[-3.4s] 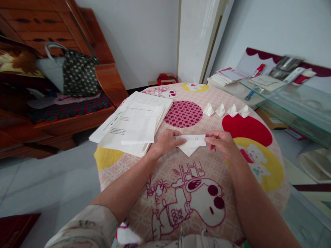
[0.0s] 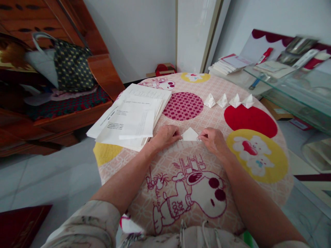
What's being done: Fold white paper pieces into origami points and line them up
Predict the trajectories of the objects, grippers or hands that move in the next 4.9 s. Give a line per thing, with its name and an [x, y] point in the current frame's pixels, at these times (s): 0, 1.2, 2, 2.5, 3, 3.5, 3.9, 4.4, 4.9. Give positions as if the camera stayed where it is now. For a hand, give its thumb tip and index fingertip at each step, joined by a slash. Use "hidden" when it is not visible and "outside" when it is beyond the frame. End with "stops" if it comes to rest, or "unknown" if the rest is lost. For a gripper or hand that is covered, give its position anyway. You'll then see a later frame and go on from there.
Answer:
left hand: [180, 137]/[177, 138] [187, 144]/[197, 141] [185, 142]/[191, 144] [186, 141]/[190, 144] [183, 143]/[186, 146] [171, 138]/[174, 142] [184, 139]/[186, 131] [187, 142]/[190, 142] [185, 141]/[186, 142]
right hand: [200, 137]/[200, 139] [203, 135]/[203, 138] [196, 139]/[195, 140] [211, 135]/[209, 136] [194, 138]/[192, 138] [196, 139]/[195, 139] [197, 139]/[196, 137] [198, 142]/[199, 144] [197, 143]/[198, 145]

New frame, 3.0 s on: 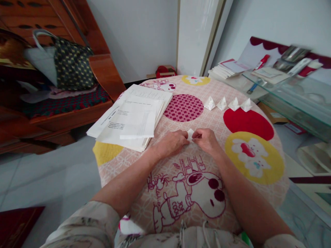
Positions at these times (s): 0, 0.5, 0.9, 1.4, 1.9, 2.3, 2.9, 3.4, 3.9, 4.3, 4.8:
folded white paper: [190, 134] [189, 137] [190, 135] [193, 136] [192, 135] [196, 133] [192, 129] stops
left hand: [183, 144]/[186, 147] [172, 139]/[175, 143] [184, 140]/[186, 133] [188, 143]/[190, 143] [185, 142]/[186, 143] [181, 136]/[179, 137] [185, 132]/[178, 136] [182, 118]/[183, 129] [190, 131]/[189, 123] [190, 133]/[189, 123] [188, 131]/[189, 120]
right hand: [194, 140]/[192, 139] [196, 141]/[195, 140] [197, 141]/[196, 139] [198, 144]/[199, 145] [197, 145]/[198, 147] [202, 142]/[203, 145] [206, 137]/[208, 141] [201, 132]/[200, 139] [201, 132]/[201, 139] [200, 133]/[201, 140] [199, 134]/[199, 142]

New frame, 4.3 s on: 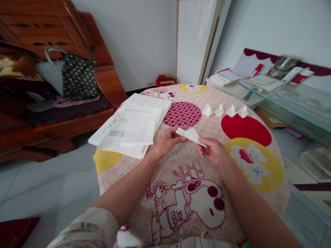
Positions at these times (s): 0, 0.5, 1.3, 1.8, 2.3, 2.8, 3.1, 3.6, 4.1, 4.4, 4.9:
folded white paper: [191, 135] [190, 135] [189, 136] [190, 138] [193, 148] [194, 151] [195, 152] [196, 152] stops
left hand: [188, 140]/[187, 130] [186, 138]/[187, 127] [185, 135]/[180, 133] [185, 132]/[183, 137] [192, 141]/[189, 147] [197, 151]/[193, 143] [197, 147]/[193, 146] [195, 147]/[192, 149] [195, 151]/[194, 152] [195, 142]/[197, 143] [202, 145]/[195, 147]
right hand: [199, 139]/[199, 146] [197, 141]/[198, 148] [190, 145]/[193, 153] [189, 149]/[193, 157] [199, 142]/[193, 140] [199, 145]/[197, 147] [199, 143]/[199, 148] [197, 145]/[201, 152] [200, 148]/[205, 154] [199, 147]/[204, 155] [201, 140]/[203, 155]

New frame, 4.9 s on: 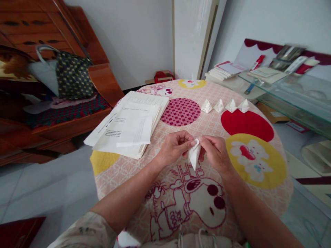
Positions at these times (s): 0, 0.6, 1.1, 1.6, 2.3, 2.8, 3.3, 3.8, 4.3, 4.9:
folded white paper: [194, 154] [193, 157] [190, 147] [188, 151] [196, 151] [196, 150] [196, 147] [198, 150] stops
left hand: [200, 143]/[193, 146] [198, 144]/[192, 148] [188, 137]/[182, 143] [188, 135]/[188, 144] [199, 150]/[196, 143] [201, 150]/[197, 141] [201, 150]/[198, 142] [199, 148]/[199, 142] [194, 145]/[197, 141] [197, 144]/[192, 146]
right hand: [199, 138]/[202, 153] [197, 142]/[199, 150] [206, 141]/[205, 144] [195, 148]/[192, 142] [202, 142]/[201, 145] [201, 139]/[199, 144] [201, 139]/[199, 145] [201, 138]/[200, 146] [201, 138]/[200, 146] [199, 142]/[202, 147]

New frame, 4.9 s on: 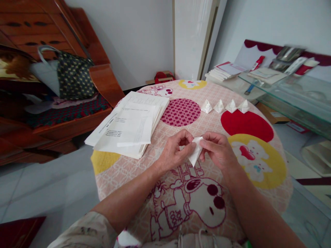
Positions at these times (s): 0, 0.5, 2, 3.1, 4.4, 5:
folded white paper: [195, 151] [196, 152] [189, 151] [192, 152] [191, 149] [188, 142]
left hand: [197, 144]/[192, 146] [196, 146]/[193, 147] [193, 137]/[186, 145] [191, 151]/[190, 132] [193, 143]/[193, 131] [185, 134]/[183, 122]
right hand: [199, 142]/[202, 147] [198, 143]/[201, 146] [194, 145]/[195, 148] [195, 146]/[196, 147] [196, 142]/[196, 146] [196, 140]/[195, 143]

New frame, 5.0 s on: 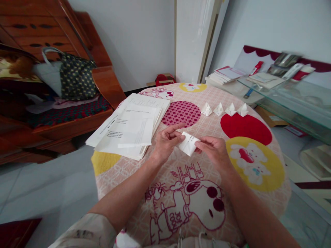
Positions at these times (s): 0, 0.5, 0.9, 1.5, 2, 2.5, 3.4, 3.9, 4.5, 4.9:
folded white paper: [189, 144] [189, 146] [191, 154] [198, 148] [197, 148] [196, 147] [199, 147] [199, 148] [192, 154] [188, 149]
left hand: [185, 136]/[184, 125] [187, 139]/[186, 125] [193, 145]/[193, 131] [193, 149]/[191, 142] [192, 146]/[192, 137] [201, 151]/[197, 151] [199, 148]/[193, 157] [198, 145]/[191, 157] [195, 145]/[185, 153] [189, 140]/[182, 148]
right hand: [196, 142]/[196, 146] [195, 143]/[194, 146] [194, 146]/[193, 150] [202, 141]/[202, 142] [201, 141]/[201, 141] [201, 140]/[201, 141] [204, 139]/[205, 141] [202, 140]/[204, 143] [193, 148]/[195, 152] [194, 148]/[198, 155]

